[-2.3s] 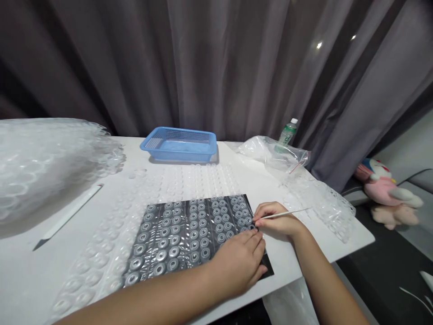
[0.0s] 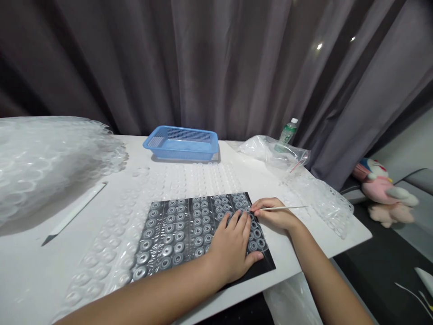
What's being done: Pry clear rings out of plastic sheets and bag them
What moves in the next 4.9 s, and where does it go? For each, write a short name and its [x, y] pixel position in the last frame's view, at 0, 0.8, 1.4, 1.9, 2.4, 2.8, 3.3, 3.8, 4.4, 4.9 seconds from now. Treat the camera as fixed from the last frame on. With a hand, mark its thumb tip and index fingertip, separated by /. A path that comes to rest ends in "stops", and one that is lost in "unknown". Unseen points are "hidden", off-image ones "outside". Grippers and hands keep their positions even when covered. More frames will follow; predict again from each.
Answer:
thin white prying tool: [277, 209] [276, 210] [278, 209] [276, 212] [279, 208] [280, 203] [280, 206] [280, 207] [276, 210] [283, 197]
right hand: [254, 213]/[251, 212] [253, 213]/[250, 215] [255, 212]/[252, 212] [253, 213]/[250, 214] [261, 197]/[257, 196] [256, 210]/[255, 207] [256, 212]/[253, 210] [255, 213]/[253, 211] [254, 208]/[249, 207] [263, 193]/[263, 192]

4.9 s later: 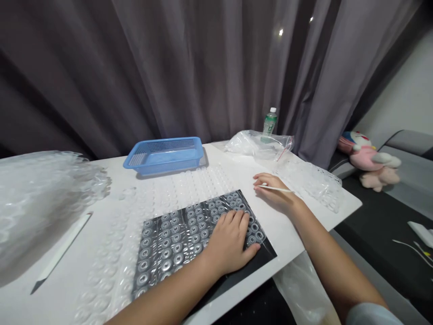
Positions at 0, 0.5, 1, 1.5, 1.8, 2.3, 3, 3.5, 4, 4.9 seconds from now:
thin white prying tool: [273, 188] [265, 190] [265, 190] [265, 193] [265, 196] [265, 180] [260, 184] [260, 188] [258, 172] [255, 179]
right hand: [253, 188]/[254, 188] [245, 201]/[244, 200] [244, 201]/[244, 200] [243, 202]/[242, 202] [243, 201]/[241, 202] [244, 189]/[246, 188] [241, 196]/[240, 194] [239, 194]/[237, 194] [240, 180]/[241, 180] [236, 191]/[234, 191]

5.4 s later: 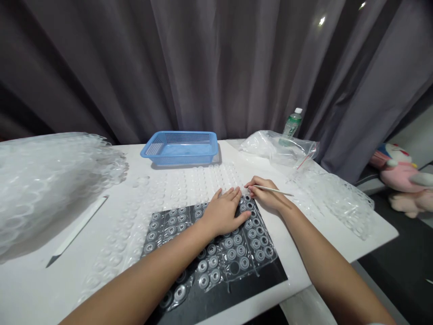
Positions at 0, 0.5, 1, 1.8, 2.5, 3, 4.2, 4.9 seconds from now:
thin white prying tool: [269, 189] [268, 184] [267, 186] [262, 169] [262, 173] [260, 179] [258, 175] [255, 178]
left hand: [250, 213]/[243, 191] [250, 213]/[244, 191] [250, 213]/[244, 191] [250, 213]/[243, 194] [250, 213]/[243, 194] [250, 214]/[243, 194] [238, 193]/[236, 179] [238, 192]/[236, 181]
right hand: [250, 185]/[248, 187] [246, 190]/[246, 189] [245, 192]/[244, 191] [243, 177]/[245, 178] [242, 182]/[244, 183] [243, 181]/[242, 183] [240, 180]/[239, 180] [238, 180]/[237, 182]

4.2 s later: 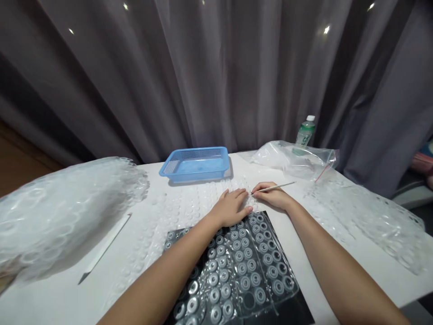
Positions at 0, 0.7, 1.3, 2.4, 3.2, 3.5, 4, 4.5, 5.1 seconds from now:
thin white prying tool: [273, 188] [269, 191] [277, 180] [268, 183] [270, 179] [268, 195] [276, 177] [268, 180] [268, 179]
right hand: [254, 194]/[253, 194] [252, 194]/[251, 195] [258, 180]/[259, 180] [251, 185]/[250, 187] [251, 187]/[252, 188] [251, 192]/[249, 191] [263, 173]/[261, 174] [249, 184]/[250, 182] [249, 186]/[250, 184]

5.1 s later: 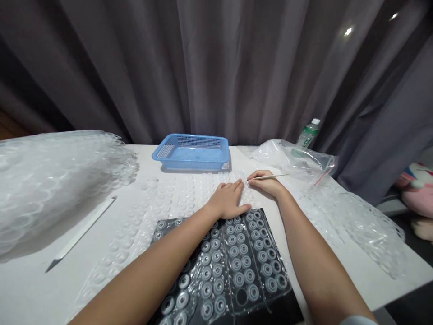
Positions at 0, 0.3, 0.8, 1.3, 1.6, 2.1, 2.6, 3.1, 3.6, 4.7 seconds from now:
thin white prying tool: [267, 177] [263, 179] [268, 177] [264, 175] [263, 175] [262, 175] [275, 170] [261, 171] [261, 172] [256, 170]
right hand: [248, 182]/[248, 180] [246, 182]/[246, 182] [249, 173]/[250, 173] [245, 177]/[246, 177] [245, 177]/[245, 177] [247, 173]/[247, 175] [261, 169]/[262, 170] [242, 173]/[243, 172] [243, 174]/[243, 174] [238, 173]/[238, 174]

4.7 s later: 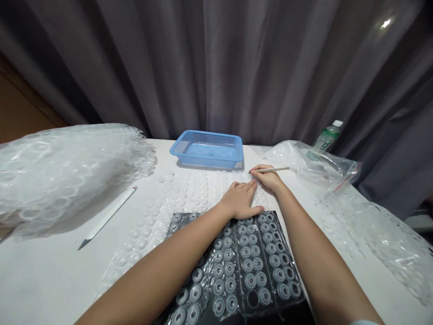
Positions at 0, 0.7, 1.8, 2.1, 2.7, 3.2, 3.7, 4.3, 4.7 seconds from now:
thin white prying tool: [269, 170] [266, 172] [278, 173] [275, 172] [274, 170] [273, 171] [270, 172] [275, 173] [276, 173]

